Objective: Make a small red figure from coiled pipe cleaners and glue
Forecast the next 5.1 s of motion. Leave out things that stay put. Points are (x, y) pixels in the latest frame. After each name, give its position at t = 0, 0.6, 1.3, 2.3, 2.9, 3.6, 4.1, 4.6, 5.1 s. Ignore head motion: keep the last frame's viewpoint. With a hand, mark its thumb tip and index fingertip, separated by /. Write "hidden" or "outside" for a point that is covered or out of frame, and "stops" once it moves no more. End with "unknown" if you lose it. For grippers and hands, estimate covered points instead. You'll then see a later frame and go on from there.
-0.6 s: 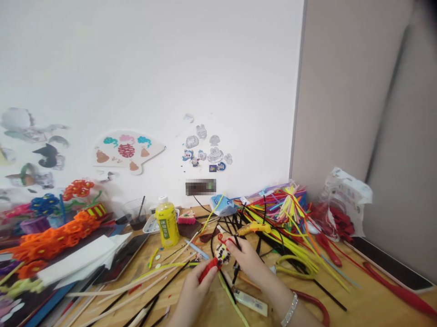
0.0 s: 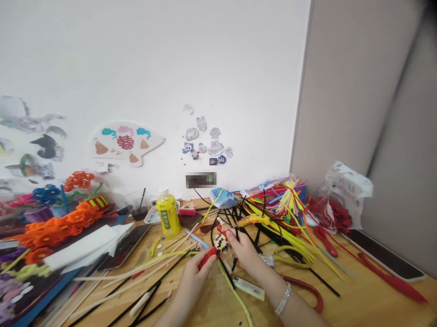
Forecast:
left hand: (219, 254)/(222, 250) (218, 255)/(222, 255) (220, 258)/(222, 255) (216, 261)/(216, 254) (217, 263)/(216, 254) (219, 265)/(220, 256) (219, 265)/(220, 259) (219, 264)/(220, 257) (218, 260)/(217, 253)
right hand: (226, 231)/(222, 238) (227, 232)/(222, 240) (227, 230)/(227, 240) (227, 230)/(226, 240) (225, 234)/(225, 242) (224, 237)/(227, 245) (224, 237)/(227, 247) (225, 235)/(226, 246) (230, 228)/(231, 237)

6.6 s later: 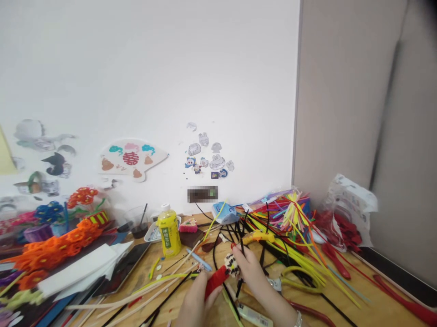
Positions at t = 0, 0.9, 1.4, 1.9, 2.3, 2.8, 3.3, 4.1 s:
red pipe cleaner figure: (226, 270) (225, 267) (236, 261) (236, 268) stops
short black pipe cleaner: (240, 282) (240, 278) (252, 243) (245, 276) (254, 249) stops
right hand: (233, 247)/(234, 259) (230, 246)/(230, 257) (241, 241)/(241, 251) (244, 246)/(245, 256) (243, 249)/(242, 259) stops

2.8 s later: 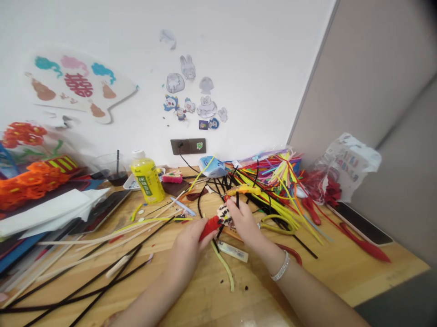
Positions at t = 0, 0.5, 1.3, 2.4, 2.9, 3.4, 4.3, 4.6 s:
red pipe cleaner figure: (218, 219) (218, 220) (217, 219) (199, 209) (204, 211) stops
short black pipe cleaner: (238, 201) (236, 203) (234, 200) (204, 216) (204, 220) stops
right hand: (228, 201)/(225, 210) (226, 201)/(226, 211) (226, 200)/(226, 210) (209, 221)/(212, 228) (210, 221)/(212, 227) (210, 221)/(209, 225) (207, 222)/(208, 223) (204, 223)/(204, 220)

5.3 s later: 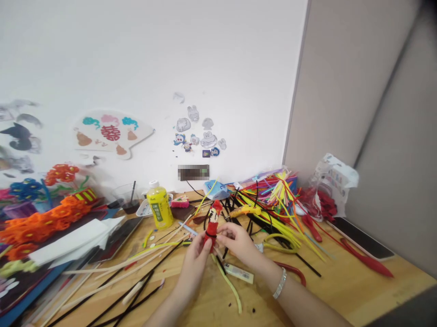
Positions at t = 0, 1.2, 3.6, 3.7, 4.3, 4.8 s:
red pipe cleaner figure: (212, 227) (219, 233) (215, 230) (215, 230) (217, 231) (217, 235)
short black pipe cleaner: (211, 236) (213, 242) (213, 238) (213, 238) (215, 240) (216, 244)
left hand: (215, 238)/(216, 234) (216, 245)/(219, 235) (212, 237)/(211, 239) (210, 236)/(209, 240) (211, 240)/(210, 243) (213, 242)/(211, 246)

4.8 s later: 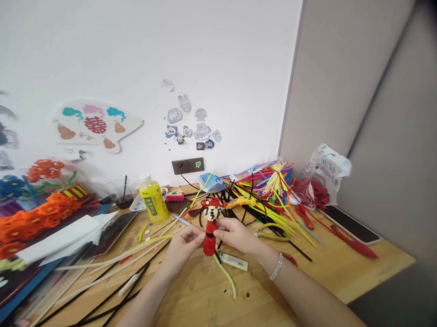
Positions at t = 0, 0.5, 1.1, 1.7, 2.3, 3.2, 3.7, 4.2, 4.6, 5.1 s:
left hand: (207, 234)/(205, 238) (207, 233)/(210, 232) (208, 236)/(208, 228) (214, 235)/(216, 231) (209, 229)/(211, 233) (207, 230)/(213, 243) (211, 238)/(211, 227) (216, 234)/(216, 237) (209, 235)/(218, 243) (206, 230)/(212, 233)
right hand: (212, 233)/(211, 234) (209, 229)/(209, 231) (210, 231)/(206, 228) (213, 229)/(212, 224) (208, 237)/(205, 234) (208, 233)/(207, 234) (207, 232)/(209, 231) (212, 230)/(208, 228) (212, 231)/(208, 231) (211, 234)/(205, 229)

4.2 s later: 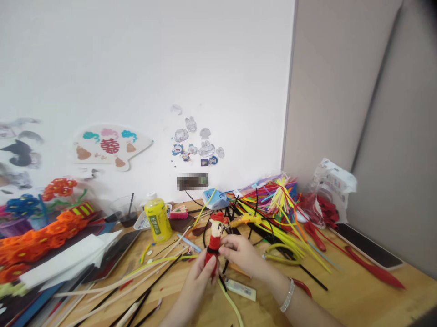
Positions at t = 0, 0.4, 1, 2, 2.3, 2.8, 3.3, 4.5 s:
left hand: (221, 257)/(222, 260) (214, 258)/(223, 268) (211, 252)/(218, 255) (213, 254)/(214, 253) (216, 257)/(216, 250) (217, 258)/(221, 259) (213, 254)/(214, 246) (218, 254)/(217, 253)
right hand: (218, 251)/(213, 250) (218, 253)/(213, 253) (216, 256)/(210, 251) (214, 252)/(210, 250) (215, 254)/(212, 251) (218, 254)/(214, 249) (218, 257)/(218, 265) (217, 251)/(215, 251)

